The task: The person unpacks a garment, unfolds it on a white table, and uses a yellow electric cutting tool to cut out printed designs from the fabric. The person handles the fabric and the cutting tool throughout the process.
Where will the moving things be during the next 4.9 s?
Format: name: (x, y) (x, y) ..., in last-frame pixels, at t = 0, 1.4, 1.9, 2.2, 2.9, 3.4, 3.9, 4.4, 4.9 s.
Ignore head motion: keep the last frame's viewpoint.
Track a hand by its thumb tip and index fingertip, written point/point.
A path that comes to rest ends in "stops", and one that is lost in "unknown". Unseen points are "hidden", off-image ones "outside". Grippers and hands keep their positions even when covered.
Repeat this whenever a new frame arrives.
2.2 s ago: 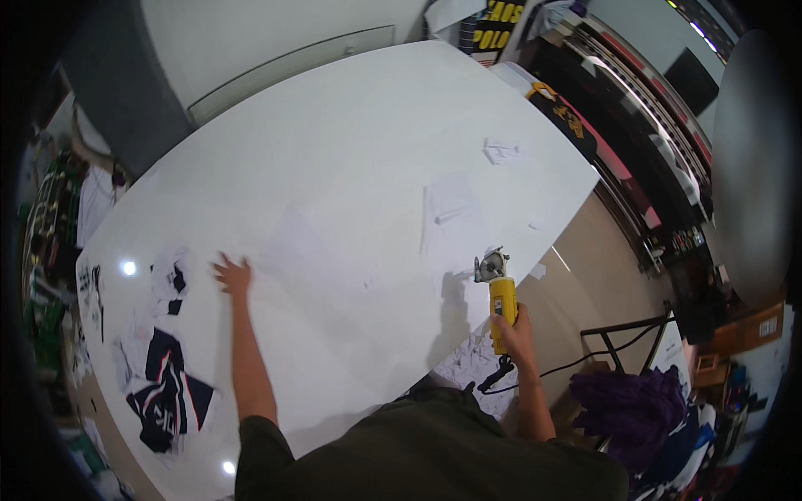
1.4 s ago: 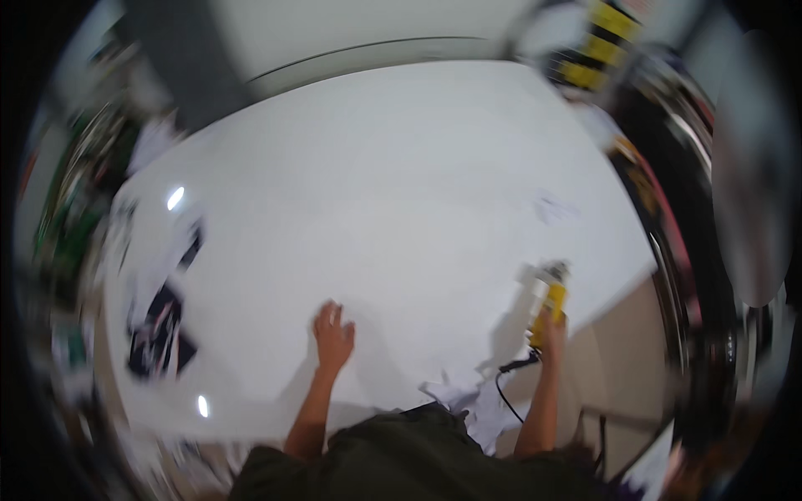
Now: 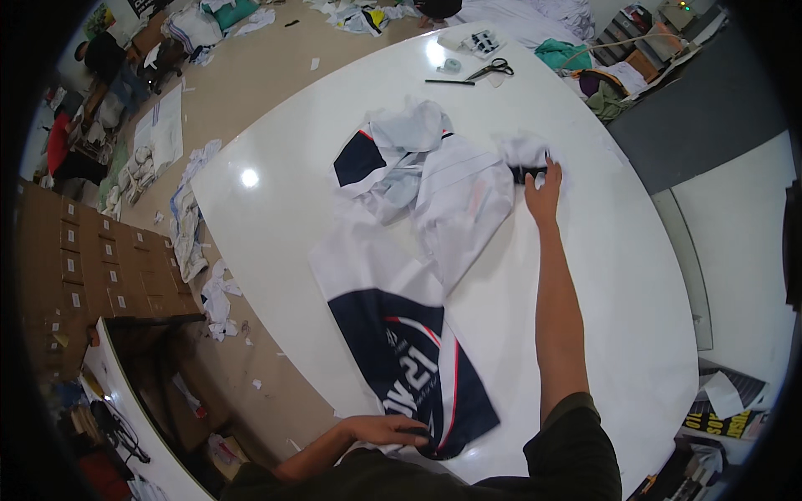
yellow electric rotary cutter: hidden outside outside (574, 494) outside outside outside (534, 490) (551, 477)
navy DK-21 printed fabric panel: (401, 351) (677, 393) (585, 373) (579, 359) (554, 363) stops
left hand: (420, 443)/(427, 429) (639, 307)/(666, 306) (477, 363)/(493, 343) (499, 393)/(510, 354) (477, 406)/(486, 357) (480, 412)/(487, 363) (485, 414)/(501, 359) unknown
right hand: (533, 172)/(551, 157) (684, 468)/(698, 454) (555, 471)/(564, 465) (582, 488)/(572, 496) (531, 500)/(530, 500) outside outside (517, 496)/(527, 495) (533, 482)/(543, 482)

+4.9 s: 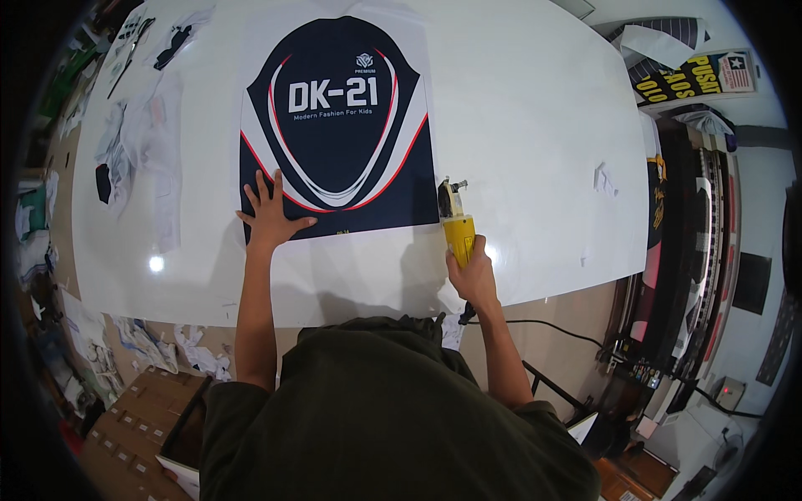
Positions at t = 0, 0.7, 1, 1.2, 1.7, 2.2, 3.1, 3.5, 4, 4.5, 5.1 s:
yellow electric rotary cutter: (459, 232) (454, 170) (451, 145) (449, 130) (446, 90) (454, 158) (448, 162) (444, 158) (430, 149) (422, 124) (417, 93)
navy DK-21 printed fabric panel: (335, 128) (335, 128) (335, 128) (335, 128) (335, 128) (305, 176) stops
left hand: (314, 226)/(277, 171) (317, 227)/(277, 173) (317, 228)/(277, 174) (316, 229)/(277, 175) (319, 230)/(278, 177) (264, 272)/(224, 217) unknown
right hand: (452, 253)/(471, 244) (448, 191)/(469, 187) (446, 167)/(467, 163) (444, 151)/(465, 147) (439, 107)/(461, 103) (459, 180)/(474, 165) (457, 184)/(468, 166) (451, 181)/(464, 164) (435, 172)/(453, 160) (425, 145)/(445, 138) (423, 116)/(442, 107)

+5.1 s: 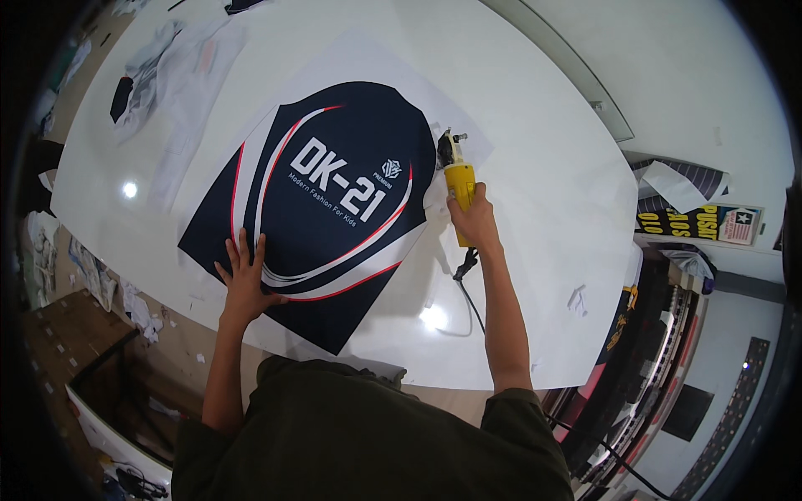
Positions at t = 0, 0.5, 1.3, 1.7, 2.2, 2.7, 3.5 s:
yellow electric rotary cutter: (460, 179) (460, 158) (454, 130) (456, 100) (522, 214) (441, 313) (436, 256)
navy DK-21 printed fabric panel: (320, 207) (320, 207) (320, 207) (320, 207) (291, 205) (279, 238) (277, 239)
white fabric offcut: hidden hidden (439, 140) (445, 117) (519, 202) (513, 231) (513, 231)
right hand: (452, 199)/(471, 196) (455, 177)/(474, 169) (452, 149)/(469, 138) (449, 114)/(470, 112) (512, 226)/(525, 223) (438, 331)/(456, 317) (432, 277)/(451, 264)

